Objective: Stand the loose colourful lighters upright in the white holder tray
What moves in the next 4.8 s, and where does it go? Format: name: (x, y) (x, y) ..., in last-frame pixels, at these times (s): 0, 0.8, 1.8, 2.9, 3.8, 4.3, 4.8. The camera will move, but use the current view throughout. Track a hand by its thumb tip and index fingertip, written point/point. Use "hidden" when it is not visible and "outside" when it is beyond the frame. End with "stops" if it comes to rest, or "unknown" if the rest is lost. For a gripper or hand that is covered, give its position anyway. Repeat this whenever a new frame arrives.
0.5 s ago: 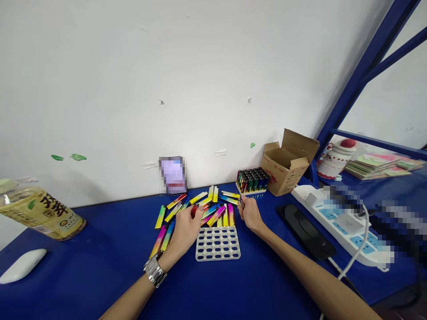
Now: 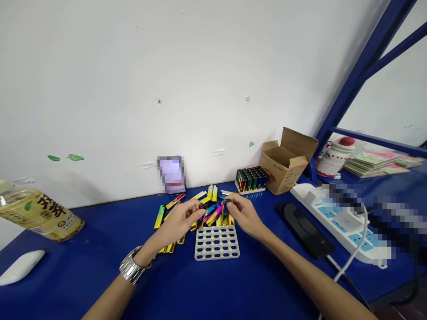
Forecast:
red-yellow gradient lighter: (201, 213) (200, 221) stops
green-yellow gradient lighter: (228, 209) (208, 222) stops
blue-yellow gradient lighter: hidden hidden (187, 220) hidden (188, 204) (194, 230) (199, 230)
magenta-yellow gradient lighter: (230, 212) (230, 212) (238, 213) (245, 204) (231, 219) (221, 229) (209, 228)
left hand: (205, 209)/(200, 216) (203, 215)/(203, 221) (190, 223)/(182, 230) unknown
right hand: (226, 203)/(223, 208) (208, 226)/(209, 229) (237, 215)/(239, 214) (243, 192)/(245, 209) unknown

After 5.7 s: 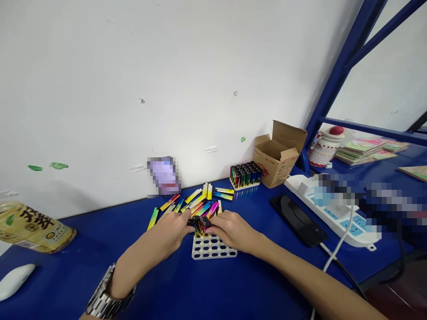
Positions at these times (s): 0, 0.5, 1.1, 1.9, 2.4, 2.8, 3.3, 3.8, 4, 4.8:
pink-yellow gradient lighter: hidden hidden hidden (183, 219) (179, 208) (175, 199) (171, 208) (167, 207) (167, 207) (195, 231)
green-yellow gradient lighter: hidden hidden (220, 213) (229, 208) (231, 196) (235, 201) (242, 198) (242, 197) (241, 197) (209, 232)
left hand: (192, 224)/(188, 226) (194, 234)/(189, 239) (187, 217)/(187, 221) (178, 228)/(175, 231) unknown
right hand: (206, 230)/(212, 233) (206, 228)/(216, 236) (223, 203)/(221, 204) (230, 215)/(230, 209) (229, 202)/(230, 202) (235, 188)/(231, 205) (241, 189)/(243, 205) (240, 189)/(241, 205) (240, 189)/(241, 203) (211, 228)/(211, 230)

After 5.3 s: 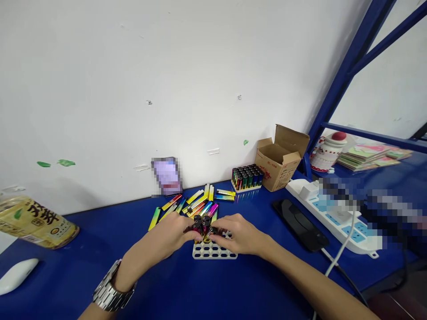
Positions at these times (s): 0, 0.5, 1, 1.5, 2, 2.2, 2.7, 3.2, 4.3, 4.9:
pink-yellow gradient lighter: (198, 230) (198, 232) (199, 233) (199, 234) (198, 235) (206, 254) (208, 293) (196, 245) (198, 235) (198, 235)
blue-yellow gradient lighter: hidden hidden hidden hidden hidden hidden hidden (215, 218) (230, 200) (232, 201)
left hand: (205, 230)/(192, 241) (202, 233)/(190, 246) (200, 239)/(188, 243) (198, 239)/(184, 244) (197, 240)/(184, 247) (197, 243)/(185, 249) (190, 288)/(209, 289) (191, 251)/(202, 240) (187, 233)/(187, 238) (170, 235)/(168, 239)
right hand: (211, 238)/(210, 234) (209, 239)/(214, 238) (208, 239)/(214, 238) (205, 240)/(216, 236) (210, 236)/(201, 226) (208, 240)/(198, 224) (216, 222)/(205, 214) (222, 214)/(216, 216) (227, 207)/(227, 203) (228, 205)/(227, 206)

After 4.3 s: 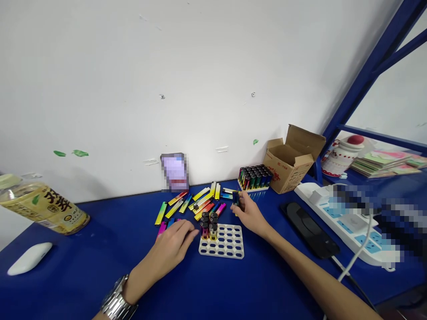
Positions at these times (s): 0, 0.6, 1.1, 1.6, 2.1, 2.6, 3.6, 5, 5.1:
magenta-yellow gradient lighter: hidden (178, 225) (178, 219) (181, 227) (182, 228) (184, 228) (201, 234) stops
blue-yellow gradient lighter: (237, 199) (239, 200) (243, 202) (245, 203) (242, 203) (241, 203) (212, 234) stops
blue-yellow gradient lighter: (165, 234) (165, 234) (165, 234) (165, 234) (165, 234) (165, 234) (165, 234) (179, 219) (177, 227)
magenta-yellow gradient lighter: (220, 210) (220, 210) (220, 210) (220, 210) (220, 210) (220, 210) (220, 210) (239, 198) (242, 202)
left hand: (193, 229)/(193, 234) (176, 229)/(174, 233) (184, 220)/(183, 223) (190, 220)/(183, 239) unknown
right hand: (233, 206)/(234, 201) (235, 204)/(234, 205) (240, 194)/(239, 203) (245, 190)/(244, 210) (242, 193)/(244, 211) (242, 191)/(236, 206) (213, 238)/(217, 244) (236, 202)/(233, 198) (238, 196)/(241, 212)

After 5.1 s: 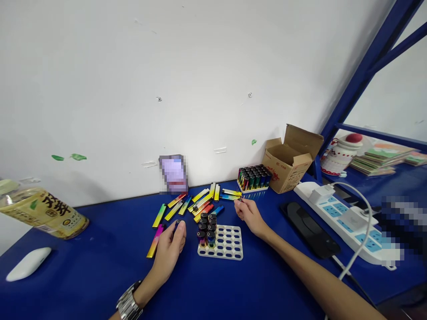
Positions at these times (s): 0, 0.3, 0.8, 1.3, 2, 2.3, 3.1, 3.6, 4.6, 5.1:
blue-yellow gradient lighter: (176, 229) (177, 235) (176, 232) (177, 234) (189, 243) (195, 241) (201, 245) stops
magenta-yellow gradient lighter: (241, 203) (244, 208) (246, 204) (244, 206) (230, 241) (217, 241) (210, 246) stops
pink-yellow gradient lighter: (155, 241) (155, 241) (155, 241) (155, 241) (155, 241) (155, 241) (173, 231) (182, 225) (178, 231) (178, 229)
blue-yellow gradient lighter: (219, 212) (219, 212) (219, 212) (219, 212) (219, 212) (219, 212) (219, 212) (234, 208) (248, 203) (245, 205)
left hand: (184, 220)/(182, 237) (188, 226)/(179, 246) (186, 222)/(177, 241) (189, 224)/(179, 241) (187, 232)/(189, 241) (189, 238)/(193, 242) (174, 222)/(167, 228) (183, 229)/(183, 228) (186, 222)/(177, 241) (186, 223)/(185, 224)
right hand: (237, 197)/(240, 213) (238, 197)/(247, 212) (236, 199)/(245, 210) (234, 200)/(243, 213) (225, 231)/(228, 235) (214, 246)/(217, 244) (225, 214)/(219, 210) (229, 209)/(231, 208) (247, 190)/(246, 209) (244, 192)/(244, 212)

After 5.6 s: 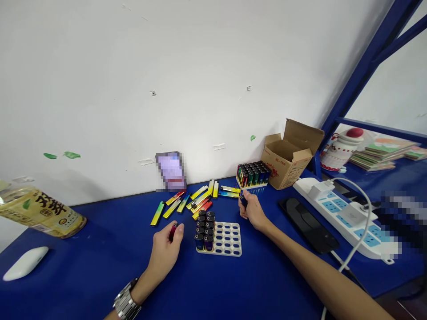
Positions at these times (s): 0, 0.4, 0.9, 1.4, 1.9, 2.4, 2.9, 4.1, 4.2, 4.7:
pink-yellow gradient lighter: (176, 229) (175, 231) (176, 231) (207, 208) (220, 215) stops
blue-yellow gradient lighter: (244, 201) (244, 200) (239, 202) (237, 214) (232, 224) (221, 225) stops
blue-yellow gradient lighter: (229, 195) (229, 195) (229, 195) (229, 195) (229, 195) (229, 195) (229, 195) (238, 195) (240, 201) (246, 199)
right hand: (242, 189)/(244, 209) (243, 190)/(244, 209) (240, 190)/(240, 212) (232, 211)/(249, 216) (231, 229)/(232, 232) (222, 225)/(228, 234) (218, 227)/(223, 232) (234, 193)/(231, 197) (240, 187)/(236, 203) (244, 187)/(244, 206)

